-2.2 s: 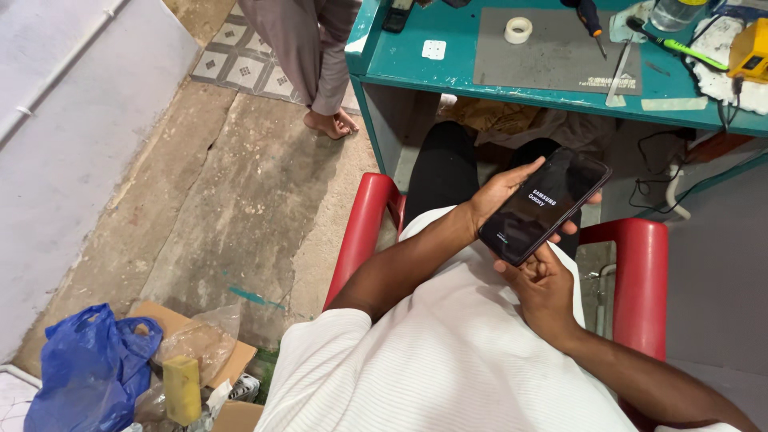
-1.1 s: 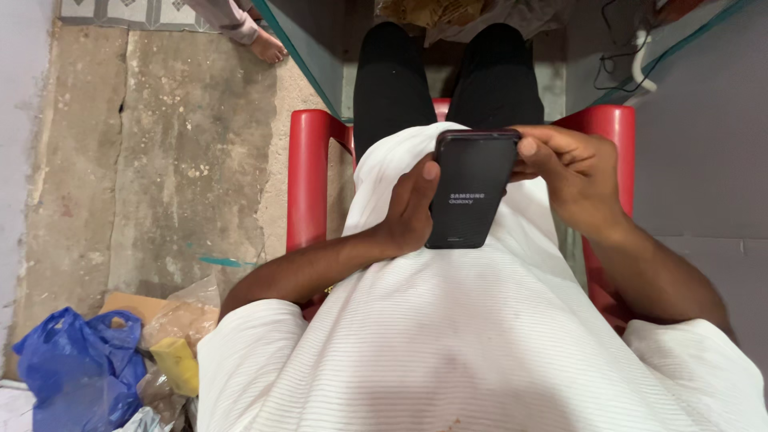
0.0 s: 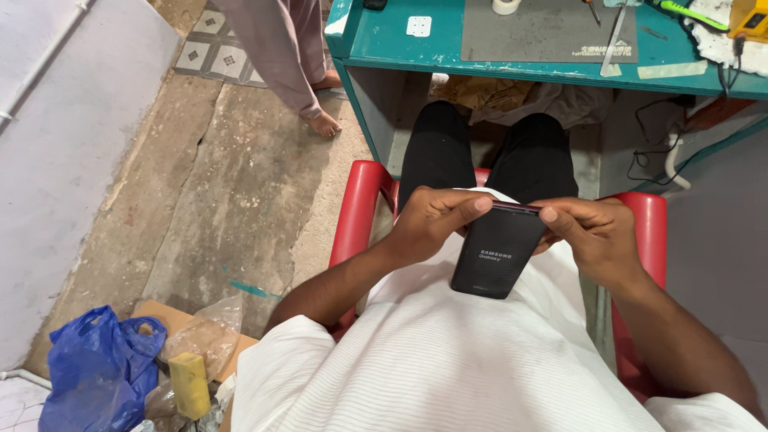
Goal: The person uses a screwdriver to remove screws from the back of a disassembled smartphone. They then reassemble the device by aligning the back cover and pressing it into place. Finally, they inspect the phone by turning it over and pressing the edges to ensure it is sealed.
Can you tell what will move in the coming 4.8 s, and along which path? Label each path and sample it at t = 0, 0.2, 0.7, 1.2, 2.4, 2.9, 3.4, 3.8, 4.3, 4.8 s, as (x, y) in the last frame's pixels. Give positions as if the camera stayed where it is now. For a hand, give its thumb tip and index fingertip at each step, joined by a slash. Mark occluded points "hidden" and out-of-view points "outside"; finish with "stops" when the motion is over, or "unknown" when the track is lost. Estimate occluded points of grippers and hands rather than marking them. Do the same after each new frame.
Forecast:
Samsung smartphone with purple back: (497, 248) (495, 249) (496, 246) (499, 243) (483, 229) (469, 235) (466, 238) (460, 238) (456, 246) (468, 255)
left hand: (481, 202)/(501, 201) (481, 200)/(503, 201) (480, 199)/(499, 200) (489, 213)/(501, 202) (464, 203)/(475, 192) (479, 215)/(489, 192) (468, 222)/(478, 207) (461, 216)/(469, 203) (406, 229)/(415, 213) (453, 263)/(455, 244)
right hand: (549, 212)/(529, 209) (548, 213)/(526, 209) (542, 211)/(526, 208) (537, 213)/(533, 204) (522, 232)/(514, 212) (500, 243)/(498, 226) (481, 242)/(482, 233) (473, 240)/(474, 227) (482, 261)/(487, 246) (480, 266)/(484, 250)

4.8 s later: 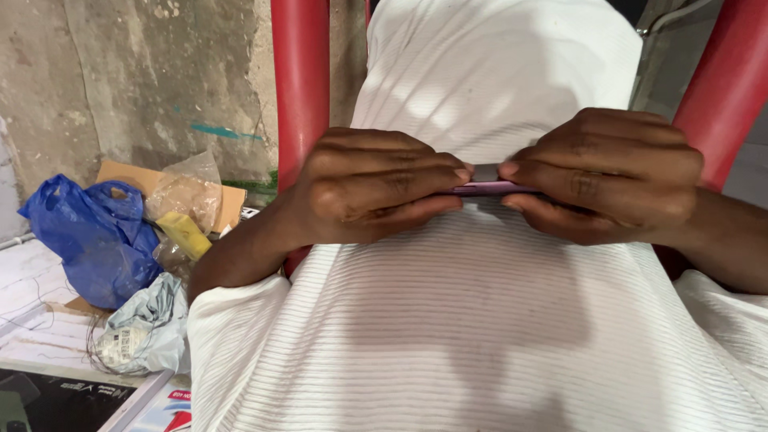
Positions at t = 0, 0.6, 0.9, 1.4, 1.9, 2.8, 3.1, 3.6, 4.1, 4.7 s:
Samsung smartphone with purple back: (484, 187) (481, 157) (500, 153) (493, 160) (478, 159) (591, 193) (585, 199) (563, 155) (531, 171) (520, 167)
left hand: (458, 205)/(459, 179) (455, 166)/(452, 148) (448, 156)/(448, 136) (437, 156)/(436, 137) (428, 154)/(424, 137) (576, 211)/(578, 173) (572, 214)/(572, 185) (517, 144)/(525, 108) (515, 163)/(530, 131) (518, 167)/(514, 143)
right hand: (504, 196)/(513, 170) (498, 162)/(511, 140) (552, 144)/(553, 123) (543, 171)/(547, 132) (564, 155)/(559, 140) (599, 201)/(619, 156) (590, 212)/(607, 180) (617, 138)/(646, 94) (567, 168)/(575, 130) (528, 167)/(540, 139)

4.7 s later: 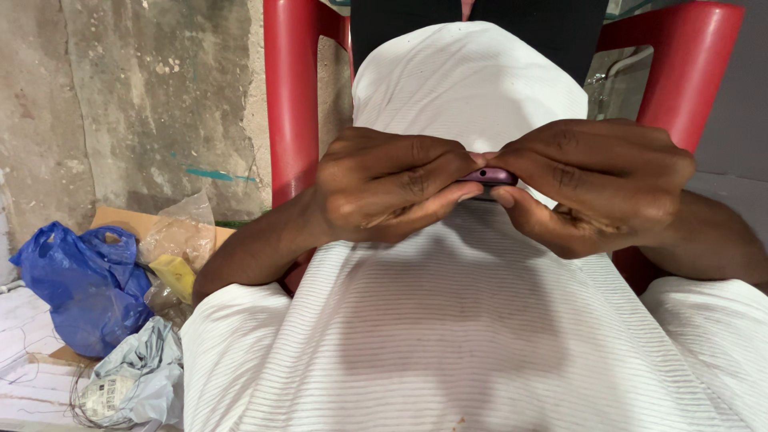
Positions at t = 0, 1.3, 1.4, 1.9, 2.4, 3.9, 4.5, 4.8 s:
Samsung smartphone with purple back: (480, 182) (450, 175) (448, 172) (448, 161) (446, 152) (460, 206) (444, 196) (452, 193)
left hand: (479, 183)/(473, 162) (422, 177)/(440, 146) (430, 178)/(444, 145) (434, 168)/(441, 147) (432, 147)/(439, 126) (439, 196)/(442, 191) (438, 200)/(447, 187) (429, 188)/(447, 165)
right hand: (488, 183)/(494, 158) (472, 179)/(470, 150) (469, 173)/(468, 150) (462, 165)/(462, 143) (457, 145)/(458, 129) (457, 201)/(488, 198) (455, 198)/(488, 191) (478, 191)/(476, 175)

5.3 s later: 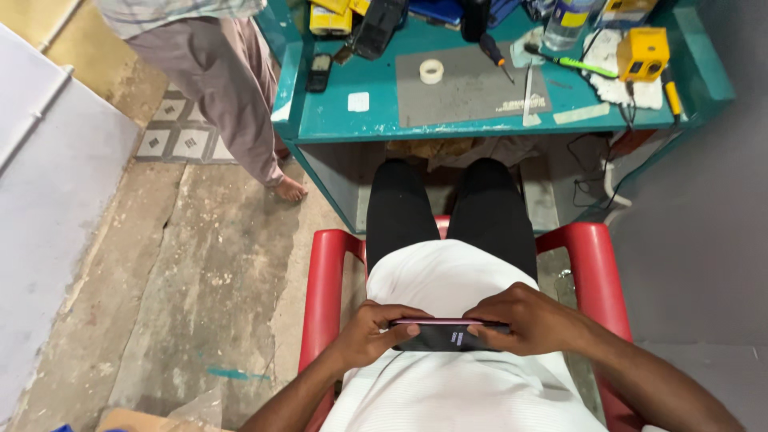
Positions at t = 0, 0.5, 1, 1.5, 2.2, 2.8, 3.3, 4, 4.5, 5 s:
Samsung smartphone with purple back: (448, 335) (449, 344) (448, 345) (439, 329) (432, 303) (435, 304) (432, 325) (440, 316) (439, 318) (448, 321)
left hand: (420, 328)/(429, 319) (425, 333)/(434, 322) (417, 338)/(426, 330) (420, 327)/(429, 315) (414, 316)/(416, 290) (413, 303)/(414, 277) (415, 322)/(410, 311) (400, 315)/(395, 310) (396, 302)/(398, 290) (418, 309)/(422, 299)
right hand: (472, 332)/(463, 325) (476, 337)/(467, 331) (475, 340)/(465, 333) (463, 329)/(456, 315) (462, 309)/(461, 295) (441, 299)/(439, 281) (438, 318)/(431, 305) (456, 305)/(442, 292) (485, 307)/(474, 299) (500, 311)/(492, 301)

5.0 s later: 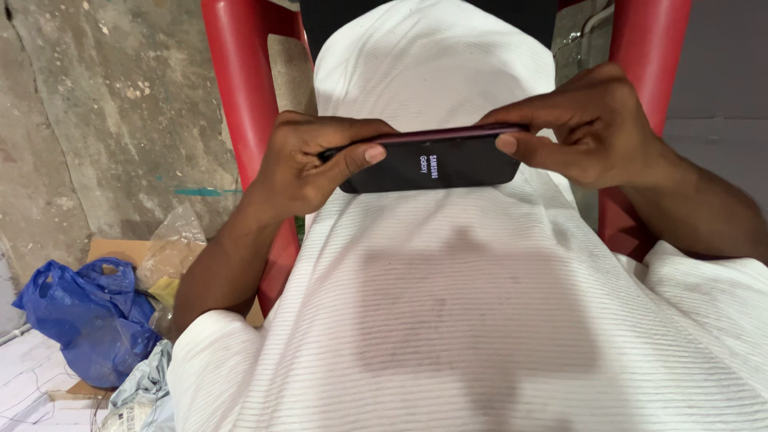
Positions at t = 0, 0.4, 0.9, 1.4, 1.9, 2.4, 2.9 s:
Samsung smartphone with purple back: (427, 161) (447, 39) (436, 113) (417, 161) (417, 136) (411, 136) (417, 109)
left hand: (381, 152)/(387, 132) (371, 83)/(387, 54) (406, 138)/(409, 80) (416, 170)/(415, 141) (419, 136)/(414, 117) (402, 151)/(397, 110) (398, 107)/(394, 72)
right hand: (506, 135)/(494, 120) (523, 73)/(503, 31) (489, 110)/(489, 80) (426, 171)/(434, 140) (420, 141)/(434, 122) (437, 126)/(436, 104) (451, 90)/(441, 64)

